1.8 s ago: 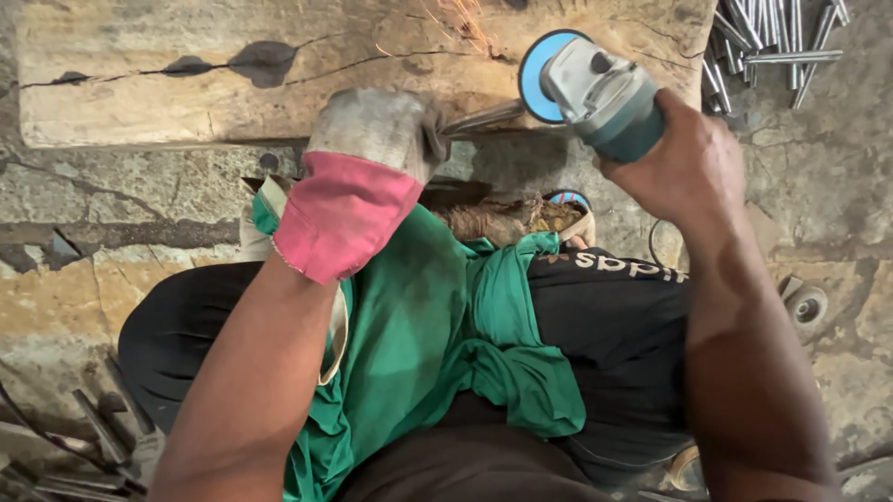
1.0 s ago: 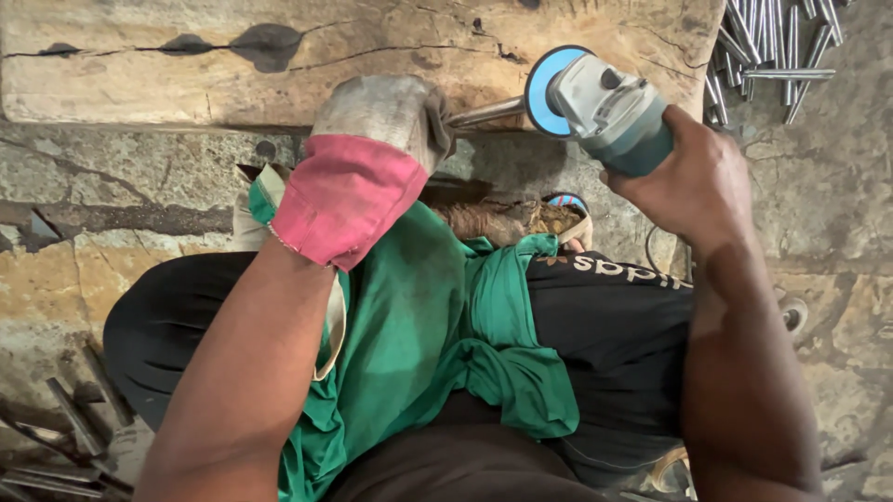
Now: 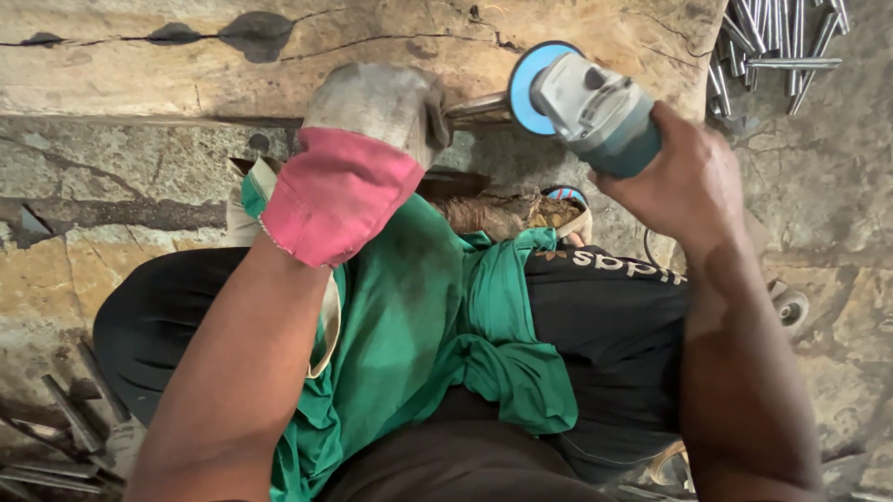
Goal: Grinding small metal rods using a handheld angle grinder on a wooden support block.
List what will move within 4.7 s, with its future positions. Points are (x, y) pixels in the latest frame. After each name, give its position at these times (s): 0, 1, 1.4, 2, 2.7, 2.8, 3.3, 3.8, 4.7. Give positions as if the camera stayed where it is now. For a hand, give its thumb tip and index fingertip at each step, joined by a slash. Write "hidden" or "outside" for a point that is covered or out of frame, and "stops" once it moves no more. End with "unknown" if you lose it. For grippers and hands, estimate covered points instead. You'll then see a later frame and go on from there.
angle grinder with blue disc: (597, 112) (556, 114) (602, 97) (581, 109) (563, 115) (572, 112) (582, 114) (596, 103) (599, 104)
small steel rod: (472, 106) (456, 116) (476, 114) (474, 113) (468, 113) (471, 112) stops
right hand: (600, 178)/(645, 111) (564, 177)/(604, 117) (594, 165)/(639, 111) (584, 176)/(633, 107) (573, 178)/(615, 123) (579, 178)/(621, 119) (589, 180)/(631, 116) (591, 171)/(634, 114) (597, 172)/(636, 113)

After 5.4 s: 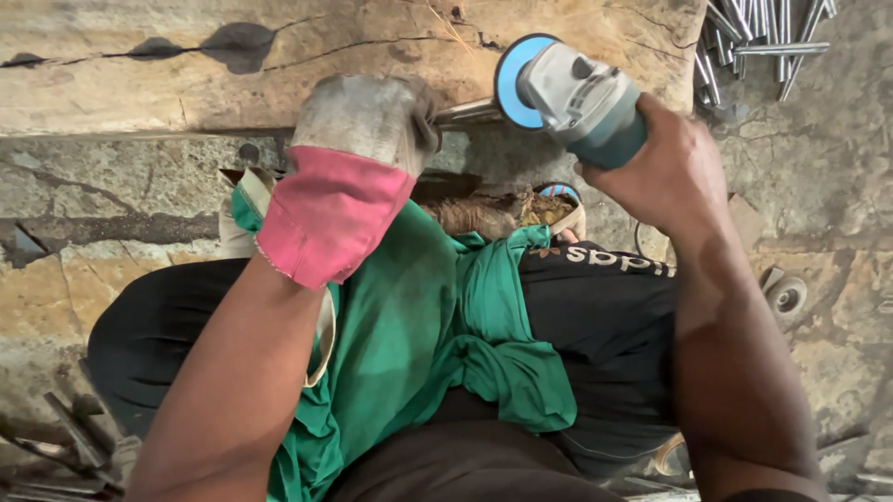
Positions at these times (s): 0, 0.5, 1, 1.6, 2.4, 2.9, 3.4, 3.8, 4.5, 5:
angle grinder with blue disc: (583, 102) (540, 113) (584, 101) (598, 93) (572, 109) (599, 78) (588, 97) (585, 95) (564, 140) (573, 128)
small steel rod: (462, 112) (444, 121) (474, 118) (472, 112) (459, 115) (454, 99) (468, 72) (459, 73) (458, 97) (454, 113)
left hand: (432, 129)/(434, 127) (429, 127)/(418, 128) (449, 136)/(450, 129) (431, 128)/(426, 126) (419, 127)/(414, 130) (375, 148)/(377, 146) (349, 180)/(354, 179) (328, 153)/(337, 151) (356, 118)/(363, 117) (413, 123)/(408, 137)
right hand: (582, 171)/(621, 103) (552, 180)/(585, 116) (582, 167)/(618, 105) (594, 160)/(638, 100) (577, 169)/(614, 104) (587, 151)/(633, 86) (587, 162)/(614, 105) (583, 156)/(610, 100) (590, 196)/(613, 132) (586, 186)/(612, 125)

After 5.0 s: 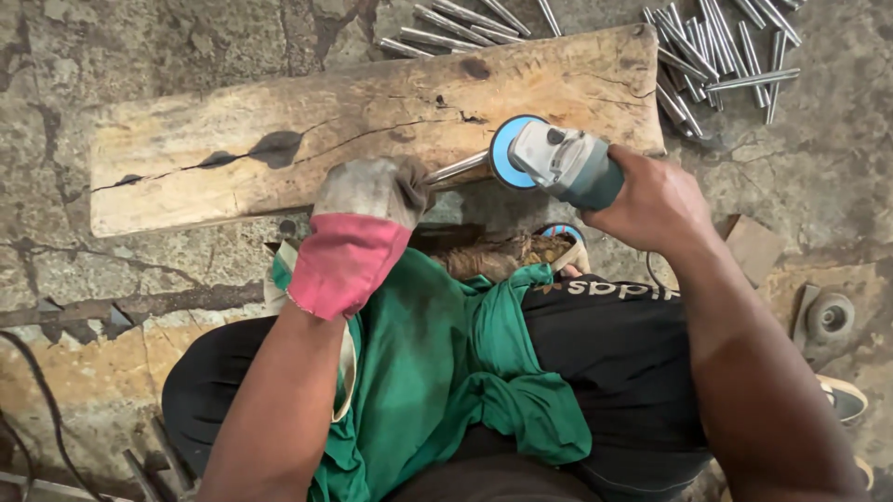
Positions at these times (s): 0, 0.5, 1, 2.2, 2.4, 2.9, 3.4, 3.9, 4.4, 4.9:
angle grinder with blue disc: (565, 165) (519, 168) (529, 164) (541, 152) (517, 157) (563, 134) (564, 140) (551, 140) (557, 149) (561, 175)
small steel rod: (453, 170) (435, 177) (442, 177) (450, 176) (442, 178) (452, 171) (455, 168) (454, 171) stops
left hand: (419, 184)/(416, 196) (418, 195)/(407, 191) stops
right hand: (585, 216)/(603, 156) (545, 216)/(567, 165) (549, 216)/(574, 164) (552, 207)/(588, 151) (541, 214)/(569, 163) (580, 192)/(611, 141) (581, 200)/(610, 146) (571, 198)/(593, 144) (572, 197)/(596, 143) (582, 225)/(599, 171)

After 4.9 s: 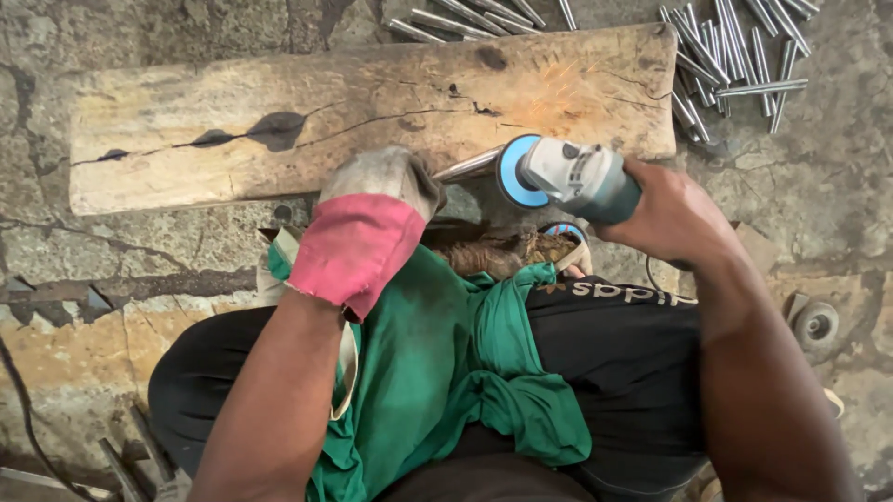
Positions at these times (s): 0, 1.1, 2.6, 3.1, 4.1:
angle grinder with blue disc: (578, 179) (585, 171) (574, 132) (571, 138) (533, 158)
small steel rod: (465, 167) (461, 150) (462, 167) (466, 171) (447, 171)
left hand: (425, 180)/(420, 184) (415, 176)/(412, 175) (423, 186)/(423, 177) (417, 190)/(418, 184) (412, 186)/(412, 162)
right hand: (598, 230)/(617, 176) (604, 230)/(618, 170) (579, 196)/(609, 134) (577, 197)/(602, 138) (554, 215)/(585, 158)

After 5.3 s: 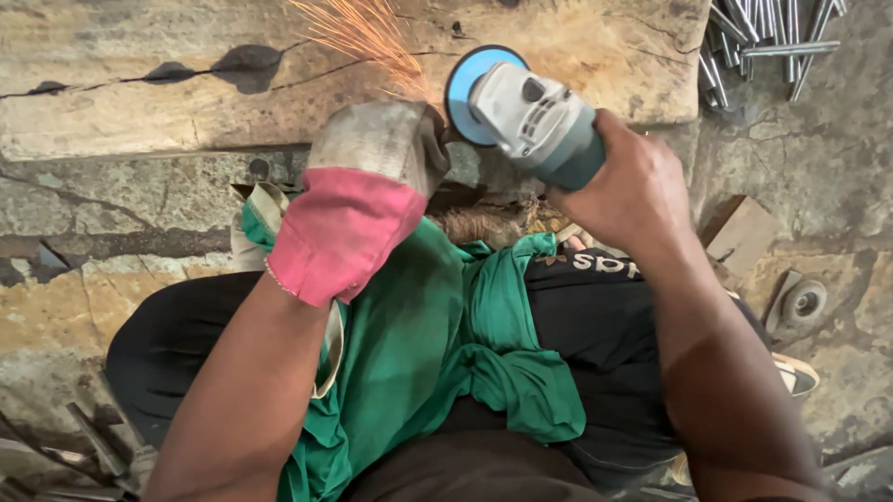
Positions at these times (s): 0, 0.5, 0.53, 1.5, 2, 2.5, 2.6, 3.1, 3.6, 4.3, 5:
angle grinder with blue disc: (536, 123) (564, 111) (557, 114) (781, 33) (847, 94) (833, 109) (843, 100) (875, 106) outside (631, 106) (546, 115)
small steel rod: (448, 135) (465, 134) (462, 135) hidden hidden hidden hidden (530, 278) (465, 126) (470, 119) (448, 124)
left hand: (431, 149)/(425, 155) (430, 152)/(424, 152) (431, 153)/(425, 151) (359, 159)/(344, 136) (168, 152)/(158, 128) (261, 490)/(253, 422) outside/(321, 445) (439, 306)/(443, 315) (417, 149)/(415, 147) (413, 147)/(406, 146) (363, 119)/(395, 107)
right hand: (556, 188)/(603, 117) (573, 175)/(621, 112) (569, 178)/(613, 119) (713, 109)/(756, 50) outside/(877, 31) outside/(875, 60) outside/(875, 63) (868, 93)/(843, 90) (816, 117)/(863, 78) (632, 184)/(680, 118) (568, 184)/(594, 121)

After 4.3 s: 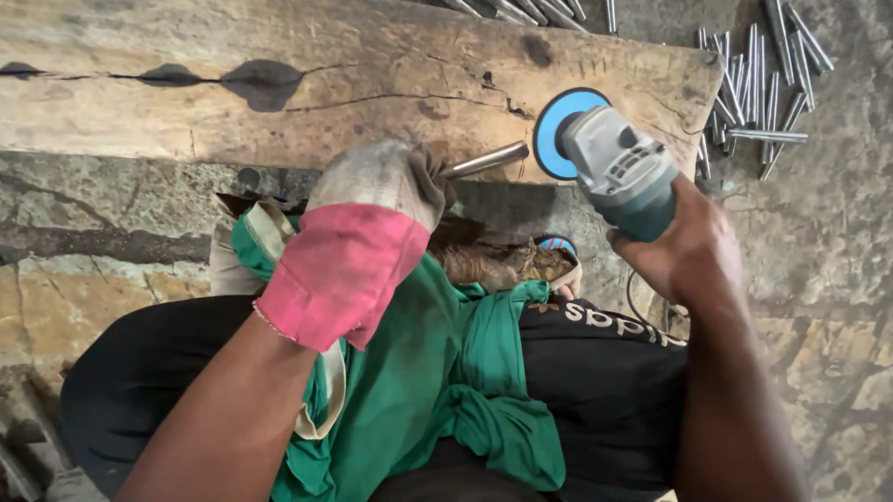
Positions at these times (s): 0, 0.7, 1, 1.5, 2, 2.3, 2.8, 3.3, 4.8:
angle grinder with blue disc: (619, 169) (548, 167) (580, 154) (611, 152) (596, 158) (589, 163) (550, 168) (569, 155) (592, 140)
small steel rod: (480, 162) (452, 161) (464, 158) (471, 156) (469, 157) (468, 160) (457, 165) (462, 164) (462, 160)
left hand: (419, 181)/(411, 179) (364, 143)/(401, 137) (402, 167)/(393, 158) (428, 171)/(419, 175) (423, 176)/(416, 177) (423, 176)/(419, 175) (413, 190)/(410, 182) (425, 193)/(418, 186) (404, 189)/(405, 178)
right hand: (615, 240)/(659, 186) (562, 235)/(591, 179) (583, 225)/(612, 174) (611, 224)/(640, 179) (600, 229)/(628, 178) (596, 230)/(619, 176) (562, 232)/(590, 178) (572, 220)/(598, 168) (592, 208)/(620, 156)

